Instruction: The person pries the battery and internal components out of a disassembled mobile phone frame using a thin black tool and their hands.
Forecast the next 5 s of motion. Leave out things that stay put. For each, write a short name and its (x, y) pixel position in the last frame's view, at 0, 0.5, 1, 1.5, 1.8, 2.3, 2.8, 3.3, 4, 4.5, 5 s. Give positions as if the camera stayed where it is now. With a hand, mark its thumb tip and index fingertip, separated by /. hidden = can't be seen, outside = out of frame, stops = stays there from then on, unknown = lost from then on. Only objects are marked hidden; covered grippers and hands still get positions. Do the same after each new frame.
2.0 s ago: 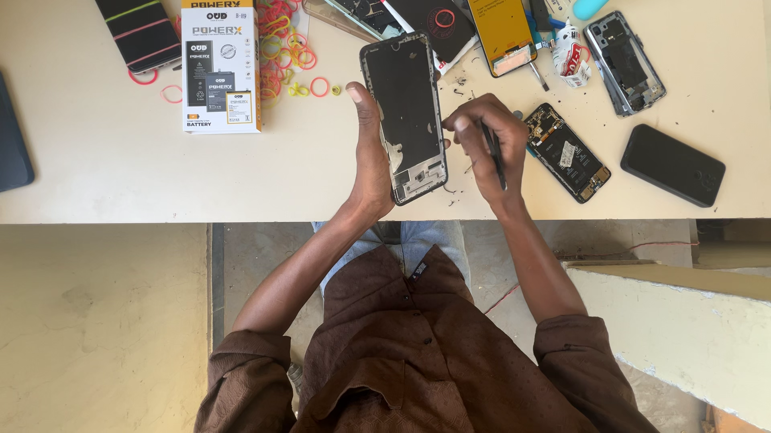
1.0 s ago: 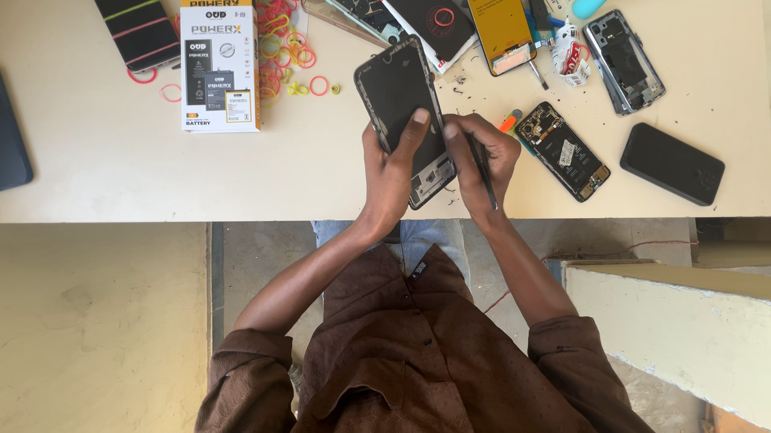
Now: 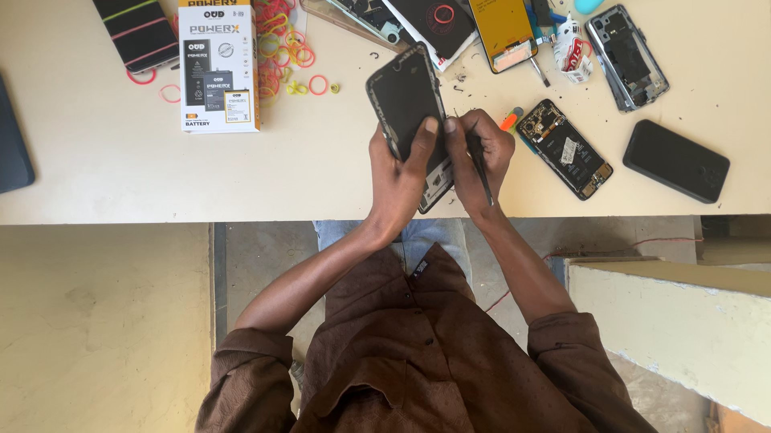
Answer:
black phone frame without screen: (412, 124) (397, 129) (391, 126) (392, 127) (396, 126) (401, 128) (403, 129) (405, 130) (413, 134) (411, 131) (426, 125)
thin black tweezers: (477, 164) (504, 149) (488, 180) (475, 190) (467, 198) (468, 198) (470, 197) (472, 194) (472, 189) (510, 165) (464, 172)
left hand: (432, 124)/(433, 135) (412, 119)/(421, 103) (411, 118)/(424, 111) (413, 122)/(426, 114) (416, 122)/(429, 118) (425, 128)/(439, 128) (425, 128)/(440, 125) (428, 129)/(443, 126) (430, 130)/(440, 121) (426, 130)/(433, 124) (444, 130)/(432, 111)
right hand: (451, 119)/(455, 142) (549, 125)/(501, 108) (457, 153)/(469, 146) (445, 159)/(457, 161) (441, 158)/(449, 167) (445, 161)/(452, 173) (446, 158)/(451, 168) (447, 155)/(452, 165) (448, 150)/(453, 160) (468, 123)/(465, 109) (450, 148)/(449, 128)

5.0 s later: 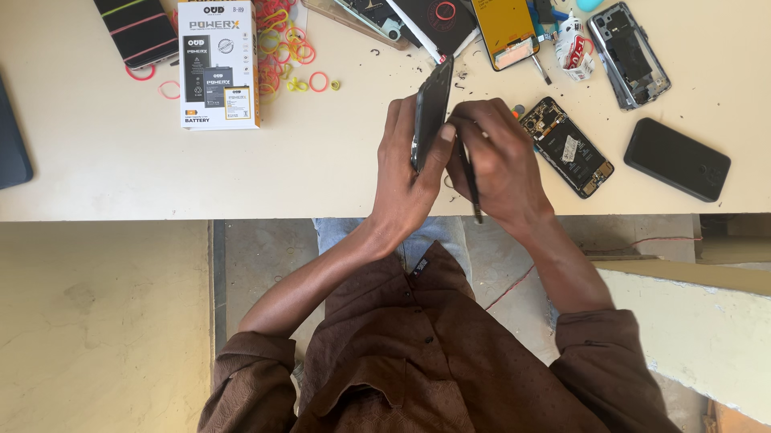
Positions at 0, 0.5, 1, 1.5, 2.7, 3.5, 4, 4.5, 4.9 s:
black phone frame without screen: (430, 123) (424, 127) (431, 130) (428, 133) (390, 118) (400, 128) (400, 130) (407, 134) (409, 136)
thin black tweezers: (467, 171) (471, 172) (482, 176) (485, 176) (529, 173) (479, 190) (478, 192) (469, 195) (466, 196)
left hand: (448, 127)/(436, 108) (436, 112)/(439, 110) (408, 114)/(439, 113) (400, 112)/(451, 104) (332, 70)/(431, 73) (339, 102)/(430, 80) (339, 108)/(430, 84) (363, 126)/(432, 94) (372, 126)/(429, 96)
right hand: (453, 146)/(453, 126) (449, 144)/(453, 124) (455, 140)/(455, 124) (458, 142)/(457, 125) (511, 119)/(492, 134) (450, 157)/(457, 155) (451, 153)/(460, 152) (444, 155)/(446, 153) (438, 154)/(437, 158)

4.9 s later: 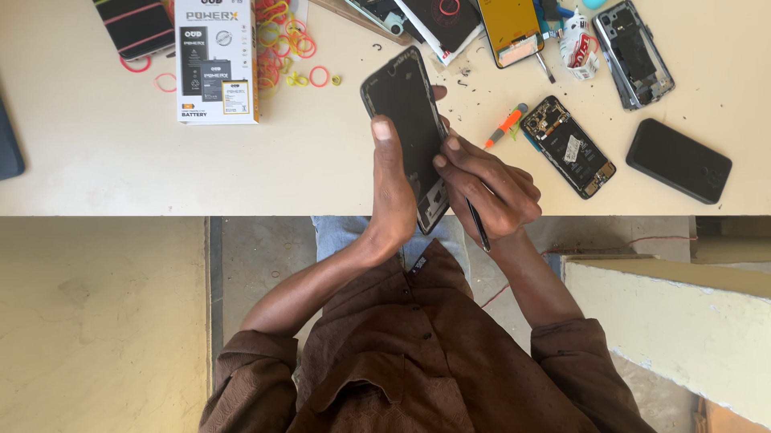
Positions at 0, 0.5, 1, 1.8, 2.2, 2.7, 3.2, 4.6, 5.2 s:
black phone frame without screen: (411, 137) (413, 137) (417, 136) (410, 132) (429, 128) (427, 134) (399, 128) (407, 136) (415, 139)
thin black tweezers: (467, 197) (467, 196) (464, 191) (503, 168) (482, 155) (468, 157) (519, 162) (458, 197) (454, 198)
left hand: (374, 127)/(430, 97) (380, 124)/(435, 98) (384, 124)/(438, 99) (366, 118)/(438, 89) (414, 142)/(435, 92) (404, 126)/(435, 93) (340, 96)/(427, 80) (365, 121)/(434, 96) (385, 116)/(438, 99)
right hand: (439, 155)/(438, 160) (441, 153)/(439, 154) (440, 150)/(438, 153) (454, 124)/(456, 107) (446, 126)/(444, 114) (446, 135)/(453, 122) (506, 112)/(484, 131) (439, 149)/(441, 165) (434, 155)/(440, 164)

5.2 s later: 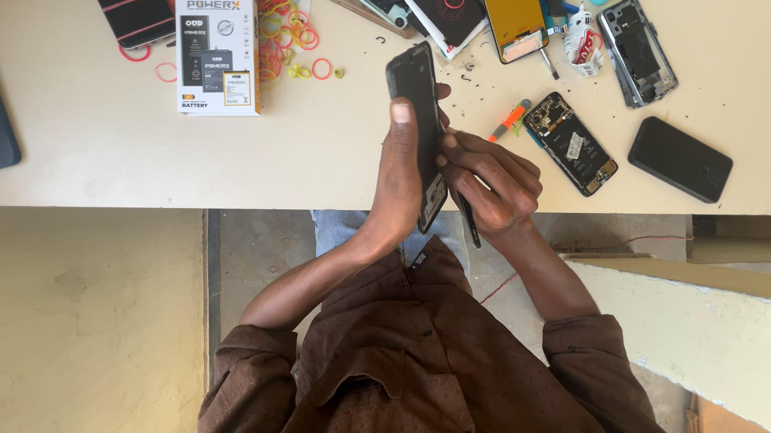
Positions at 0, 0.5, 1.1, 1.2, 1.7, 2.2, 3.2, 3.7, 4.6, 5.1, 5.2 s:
black phone frame without screen: (422, 135) (431, 138) (429, 142) (430, 141) (443, 144) (422, 145) (405, 121) (402, 125) (414, 131) stops
thin black tweezers: (460, 196) (458, 190) (528, 175) (530, 177) (513, 175) (552, 150) (541, 189) (490, 190) (478, 189) stops
left hand: (393, 110)/(445, 95) (409, 115)/(449, 104) (381, 113)/(456, 91) (384, 113)/(458, 88) (411, 150)/(457, 113) (364, 126)/(442, 92) (439, 110)/(449, 98) (443, 131)/(450, 107) (450, 123)/(452, 118) stops
right hand: (441, 152)/(447, 161) (445, 150)/(449, 155) (492, 113)/(486, 110) (484, 127)/(479, 119) (474, 123)/(472, 132) (588, 133)/(534, 114) (491, 177)/(524, 158) (462, 156)/(473, 162) (455, 151)/(459, 160) stops

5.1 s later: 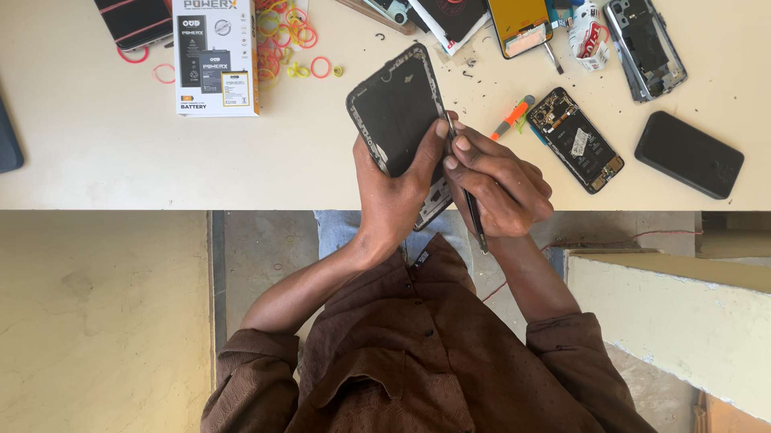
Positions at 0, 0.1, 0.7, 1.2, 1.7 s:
left hand: (442, 125)/(445, 121) (443, 126)/(445, 121) (442, 135)/(445, 114) (449, 141)/(455, 120) (451, 141)/(457, 129)

